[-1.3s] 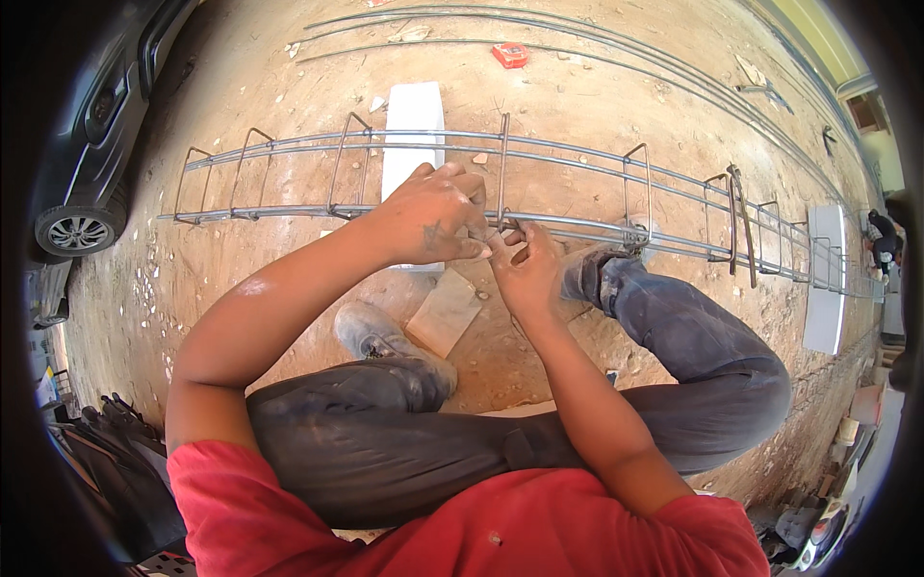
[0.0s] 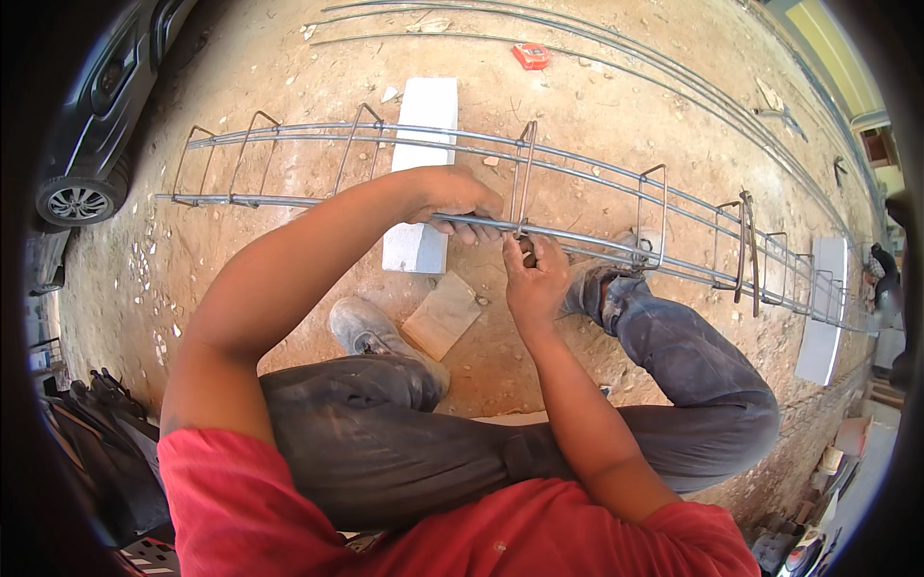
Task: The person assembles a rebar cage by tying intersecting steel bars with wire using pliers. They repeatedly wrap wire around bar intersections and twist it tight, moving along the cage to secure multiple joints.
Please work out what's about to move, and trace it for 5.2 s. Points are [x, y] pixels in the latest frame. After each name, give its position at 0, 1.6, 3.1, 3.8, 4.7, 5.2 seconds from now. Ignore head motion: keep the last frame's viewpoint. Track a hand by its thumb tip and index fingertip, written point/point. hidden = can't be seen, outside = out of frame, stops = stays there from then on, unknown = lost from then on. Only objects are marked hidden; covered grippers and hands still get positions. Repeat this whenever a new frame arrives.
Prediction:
thin tie wire: [520, 239] [522, 246] [510, 334] [510, 321] [501, 309] [542, 274]
left hand: [501, 220]/[490, 232] [518, 246]/[495, 217] [512, 261]/[512, 222] [509, 260]/[513, 208] [493, 244]/[485, 226] [511, 227]/[510, 209]
right hand: [507, 237]/[520, 242] [521, 244]/[526, 224] [520, 269]/[514, 273] [522, 235]/[524, 211] [538, 247]/[524, 221] [539, 264]/[523, 232]

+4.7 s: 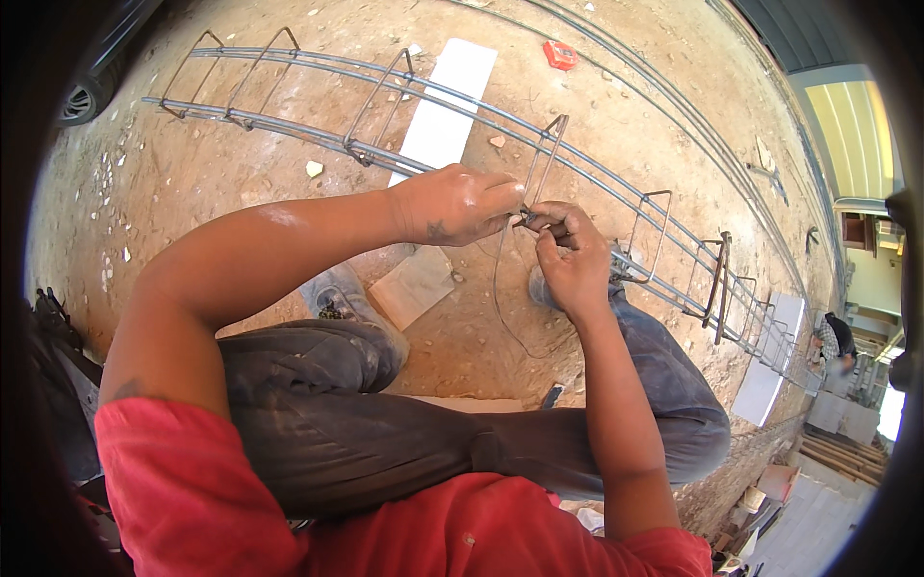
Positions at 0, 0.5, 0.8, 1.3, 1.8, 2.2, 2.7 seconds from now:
thin tie wire: [495, 288] [545, 262] [560, 255] [569, 256] [548, 296] [611, 337] hidden
long-handled steel pliers: [720, 280] [720, 280] [720, 280] [720, 280] [720, 280] [720, 280] [765, 262]
left hand: [500, 222]/[500, 202] [527, 210]/[532, 191] [540, 210]/[546, 199] [540, 207]/[566, 171] [515, 205]/[488, 153] [625, 220]/[631, 217] [604, 193]/[594, 179]
right hand: [544, 235]/[538, 207] [539, 252]/[533, 217] [555, 260]/[543, 229] [691, 280]/[720, 257] [697, 267]/[720, 251] [719, 277]/[722, 284] [758, 272]/[757, 267]

